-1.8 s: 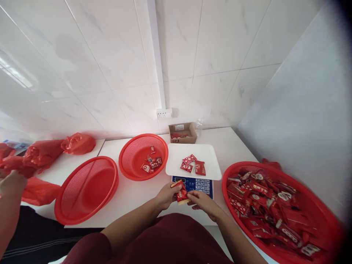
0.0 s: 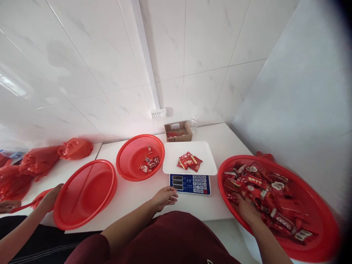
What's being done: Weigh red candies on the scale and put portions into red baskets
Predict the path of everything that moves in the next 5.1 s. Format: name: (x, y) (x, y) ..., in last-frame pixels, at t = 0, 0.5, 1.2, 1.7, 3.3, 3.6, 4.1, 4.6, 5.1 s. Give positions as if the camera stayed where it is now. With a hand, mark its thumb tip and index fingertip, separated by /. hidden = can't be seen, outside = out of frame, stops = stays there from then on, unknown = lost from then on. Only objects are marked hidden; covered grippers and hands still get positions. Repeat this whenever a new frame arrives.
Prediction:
red plastic basket: (140, 158) (140, 158) (140, 158) (140, 158) (132, 193) (77, 211) stops
red plastic basket: (85, 194) (85, 194) (85, 194) (85, 194) (92, 166) (115, 152) (126, 152) (138, 165) (138, 165)
red candy packet with white dots: hidden (242, 192) (203, 168) stops
left hand: (179, 191)/(176, 192) (180, 193)/(176, 193) (177, 195)/(174, 194) (173, 194)/(173, 193) (115, 175)/(114, 168) (112, 175)/(119, 172) (142, 167)/(141, 163) (172, 165)/(169, 157) (196, 172)/(194, 158)
right hand: (232, 201)/(233, 195) (243, 193)/(239, 196) (202, 171)/(201, 165) (222, 194)/(222, 185) (224, 200)/(223, 193) stops

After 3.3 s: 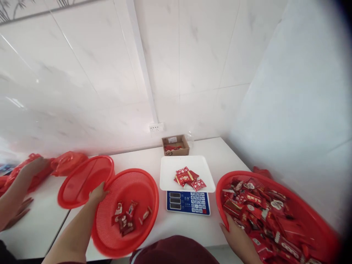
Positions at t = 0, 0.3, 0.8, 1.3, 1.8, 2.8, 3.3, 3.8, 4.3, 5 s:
red plastic basket: (125, 213) (64, 234) stops
red plastic basket: (86, 181) (112, 166) (123, 166) (134, 180) stops
red candy packet: (194, 176) (194, 176) (194, 176) (194, 176) (194, 176) (194, 176) (194, 175) (182, 173) hidden hidden
red candy packets with gold edges: (184, 176) (184, 176) (184, 176) (184, 176) (186, 175) (151, 175) stops
red candy packet with white dots: (197, 184) (197, 184) (197, 184) (197, 184) (197, 184) (197, 184) (202, 185) (184, 174) hidden hidden
left hand: (109, 191)/(109, 184) (106, 191)/(113, 188) (138, 182)/(137, 178) (169, 181)/(167, 171) (194, 188)/(192, 173) (157, 175)/(153, 168) (208, 188)/(202, 175) (185, 176)/(185, 168) (157, 197)/(154, 184) (167, 197)/(169, 188)
right hand: (224, 221)/(223, 213) (223, 221)/(223, 212) (222, 222)/(224, 212) (223, 221)/(224, 213) (224, 222)/(225, 213) (223, 221)/(224, 212) (224, 222)/(225, 213) (224, 222)/(224, 213) (223, 222)/(224, 211) (236, 226)/(241, 211)

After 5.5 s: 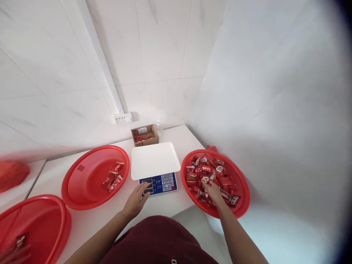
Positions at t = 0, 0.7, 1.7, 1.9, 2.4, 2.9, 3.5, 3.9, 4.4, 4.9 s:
small dark red candy packet: (205, 180) (150, 160) stops
large red candy packet: (207, 183) (168, 165) (161, 160) stops
small red and black candy: hidden hidden hidden hidden hidden hidden hidden hidden (201, 176) (148, 171)
left hand: (148, 192)/(150, 185) (140, 193)/(142, 187) (147, 195)/(150, 190) (148, 196)/(152, 191) (149, 198)/(152, 194) (148, 200)/(152, 195) (147, 203)/(151, 200) (149, 203)/(153, 200) (157, 197)/(159, 193) (151, 171)/(151, 171)
right hand: (203, 182)/(200, 182) (165, 152)/(164, 157) (208, 185)/(212, 178) (205, 185)/(206, 178) (203, 196)/(210, 180) (212, 191)/(213, 189) (198, 198)/(196, 187) (204, 190)/(200, 187) (203, 181)/(204, 179) (156, 175)/(158, 172)

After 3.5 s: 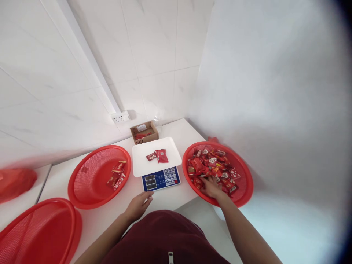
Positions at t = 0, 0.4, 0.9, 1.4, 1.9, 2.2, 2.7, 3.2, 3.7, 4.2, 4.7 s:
small red and black candy: hidden hidden (203, 168) (150, 168) (147, 167) stops
red candy packet with white lettering: hidden hidden hidden (155, 170) (152, 171) (150, 172) (141, 180) (146, 182) (149, 161) stops
left hand: (151, 198)/(154, 195) (152, 198)/(156, 195) (159, 192)/(161, 188) (152, 168)/(152, 168) (153, 171)/(150, 165) (150, 169)/(147, 168) (140, 176)/(139, 176) (144, 181)/(143, 179) (145, 163)/(139, 156) (156, 198)/(156, 195) (153, 213)/(155, 206)
right hand: (201, 189)/(199, 179) (207, 181)/(203, 179) (204, 172)/(206, 171) (157, 170)/(159, 167) (152, 165)/(154, 160) (154, 165)/(156, 159) (160, 163)/(160, 157) (152, 176)/(151, 173) (189, 175)/(188, 173) (198, 185)/(197, 184) (203, 183)/(200, 182)

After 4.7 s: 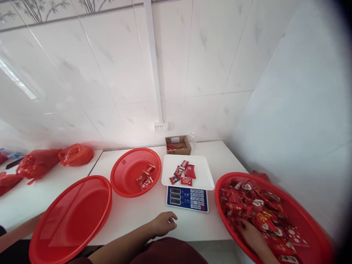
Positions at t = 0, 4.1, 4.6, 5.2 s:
small red candy: hidden (235, 218) (180, 191) (168, 184)
right hand: (240, 223)/(234, 221) (230, 213)/(231, 209) (182, 194)/(179, 190) (194, 179)/(190, 171)

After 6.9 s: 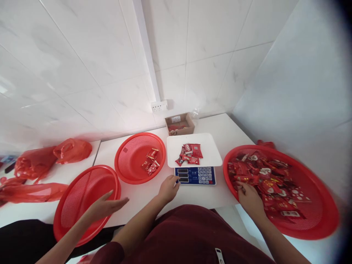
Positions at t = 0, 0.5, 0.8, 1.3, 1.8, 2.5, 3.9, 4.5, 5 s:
red plastic basket: (88, 205) (88, 205) (88, 205) (88, 205) (107, 174) (140, 158) stops
red candy packet with white print: (193, 161) (193, 161) (193, 161) (193, 161) (193, 161) (193, 161) (195, 159) (193, 150) (160, 144)
left hand: (179, 183)/(182, 180) (186, 168)/(188, 165) (190, 168)/(191, 166) (161, 163)/(162, 160) (130, 176)/(121, 170) (178, 163)/(176, 154) (201, 164)/(196, 146) (197, 154)/(197, 148) (163, 144)/(164, 143)

